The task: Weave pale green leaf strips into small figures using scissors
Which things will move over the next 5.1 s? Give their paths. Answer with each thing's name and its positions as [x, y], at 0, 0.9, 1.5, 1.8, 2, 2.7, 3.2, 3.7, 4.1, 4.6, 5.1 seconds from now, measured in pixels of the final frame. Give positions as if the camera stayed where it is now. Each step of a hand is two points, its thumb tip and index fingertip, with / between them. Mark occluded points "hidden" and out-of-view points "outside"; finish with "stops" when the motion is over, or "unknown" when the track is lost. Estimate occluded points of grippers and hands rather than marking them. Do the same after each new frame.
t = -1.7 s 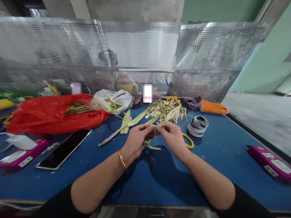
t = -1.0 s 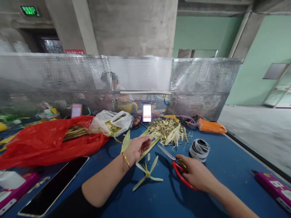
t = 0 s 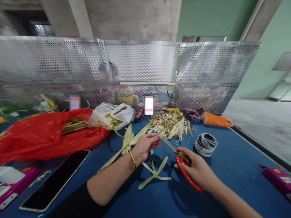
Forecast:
red and yellow handled scissors: [180, 157] [183, 156] [181, 155] [181, 155] [180, 156] [183, 156] [186, 156] [188, 157] stops
small pale leaf piece: [159, 135] [159, 134] [160, 133] [161, 132] [161, 133] [163, 135] [163, 136] [164, 138] [163, 135] stops
left hand: [160, 136]/[159, 136] [160, 135]/[159, 133] [160, 134]/[160, 134] [159, 135]/[160, 135] [159, 135]/[160, 135] [160, 134]/[161, 134] [162, 134]/[160, 132] [166, 138]/[162, 137] [165, 135]/[162, 134] stops
right hand: [176, 163]/[174, 150] [177, 161]/[177, 149] [179, 162]/[177, 146] [180, 160]/[177, 145] [180, 160]/[177, 146] [182, 159]/[178, 147] [180, 157]/[179, 147] [181, 160]/[179, 147] [183, 163]/[179, 148] stops

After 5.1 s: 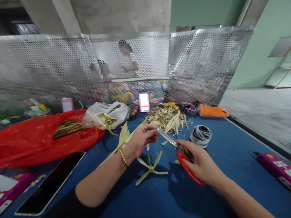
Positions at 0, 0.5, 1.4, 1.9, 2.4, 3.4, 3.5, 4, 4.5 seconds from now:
red and yellow handled scissors: [181, 151] [181, 154] [183, 178] stops
small pale leaf piece: [157, 129] [157, 130] [164, 146] [160, 150] [163, 152] [164, 153] [165, 156] [165, 167] [165, 164]
left hand: [160, 130]/[156, 129] [159, 131]/[155, 131] [166, 147]/[160, 144] [160, 145]/[158, 145] [163, 152]/[162, 153] [165, 151]/[163, 156] [169, 158]/[165, 162] [170, 171]/[169, 176] [169, 164]/[166, 166]
right hand: [176, 158]/[174, 141] [178, 158]/[171, 145] [170, 151]/[165, 144] [167, 151]/[164, 153] [169, 163]/[160, 159] [167, 155]/[168, 159] [168, 157]/[167, 162] [170, 165]/[166, 171] [193, 133]/[200, 129]

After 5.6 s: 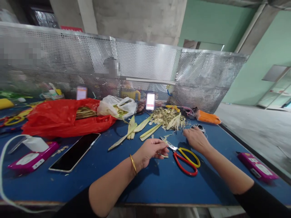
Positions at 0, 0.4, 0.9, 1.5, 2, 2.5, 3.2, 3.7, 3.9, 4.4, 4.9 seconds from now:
red and yellow handled scissors: [181, 156] [181, 156] [181, 156] [181, 156] [182, 161] [207, 177] [194, 162] [215, 182] [203, 173] [177, 144] [170, 134]
small pale leaf piece: [166, 144] [171, 144] [172, 144] [164, 140] [162, 138] [163, 138] [161, 136] stops
spool of grey-white thread: [199, 130] [199, 130] [199, 130] [196, 136] stops
left hand: [169, 144]/[167, 147] [170, 141]/[170, 144] [170, 142]/[172, 145] [164, 139]/[164, 140] [163, 137]/[163, 139] [163, 137]/[163, 140] [161, 135]/[161, 138] [160, 134]/[161, 136] stops
right hand: [184, 133]/[186, 136] [179, 150]/[179, 152] [177, 171]/[177, 170] [192, 134]/[195, 129] [190, 165]/[181, 151] [204, 170]/[196, 166] [184, 156]/[184, 154] [209, 186]/[206, 169] [200, 172]/[197, 164] [177, 144]/[178, 143] [170, 132]/[169, 130]

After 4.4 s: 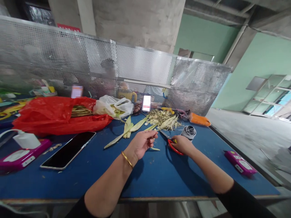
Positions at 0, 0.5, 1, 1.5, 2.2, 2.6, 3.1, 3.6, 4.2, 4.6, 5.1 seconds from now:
red and yellow handled scissors: [171, 142] [164, 133] [176, 131] stops
star-shaped woven leaf figure: [153, 149] [153, 149] [153, 149] [153, 149] [153, 149] [153, 149] [153, 149] [152, 148] [159, 138] [164, 143] [167, 145]
small pale leaf piece: [156, 131] [155, 132] [158, 135] [158, 134] [158, 135] [158, 135] [163, 134] [164, 134] [163, 132] [165, 138] hidden
left hand: [156, 132]/[158, 134] [155, 132]/[156, 134] [160, 136]/[159, 138] [160, 135]/[158, 137] [162, 140]/[161, 142] [161, 138]/[161, 142] [154, 143]/[149, 140] [153, 145]/[150, 147] [159, 133]/[157, 136] [160, 128]/[162, 141] [165, 139]/[166, 146]
right hand: [171, 143]/[172, 142] [165, 131]/[164, 130] [159, 140]/[160, 143] [172, 136]/[170, 136] [161, 136]/[162, 140] [161, 137]/[160, 139] [165, 133]/[164, 135] [165, 132]/[165, 135] [165, 133]/[165, 135] [167, 137]/[167, 139] [167, 138]/[167, 140]

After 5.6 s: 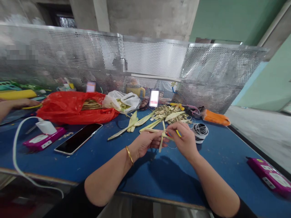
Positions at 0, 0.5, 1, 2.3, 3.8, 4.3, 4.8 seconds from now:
star-shaped woven leaf figure: [163, 134] [160, 132] [159, 133] [161, 130] [169, 134] [169, 135] [168, 136]
right hand: [170, 128]/[169, 132] [167, 132]/[163, 134] [166, 133]/[161, 135] [164, 134]/[162, 139] [168, 131]/[170, 133] [168, 131]/[170, 133] [166, 133]/[162, 131]

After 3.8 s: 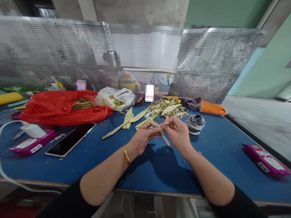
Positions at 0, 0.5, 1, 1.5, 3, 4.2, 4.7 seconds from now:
star-shaped woven leaf figure: [161, 128] [160, 129] [157, 131] [158, 131] [157, 131] [159, 130] [155, 129]
left hand: [163, 129]/[160, 127] [162, 128]/[159, 127] [161, 129]/[156, 128] [161, 129]/[161, 131] [161, 132]/[160, 135] [161, 131]/[159, 134] [158, 128]/[154, 131]
right hand: [163, 125]/[165, 127] [163, 125]/[165, 127] [161, 127]/[157, 126] [163, 129]/[161, 133] [162, 128]/[160, 131] [162, 130]/[163, 132] [160, 129]/[157, 129]

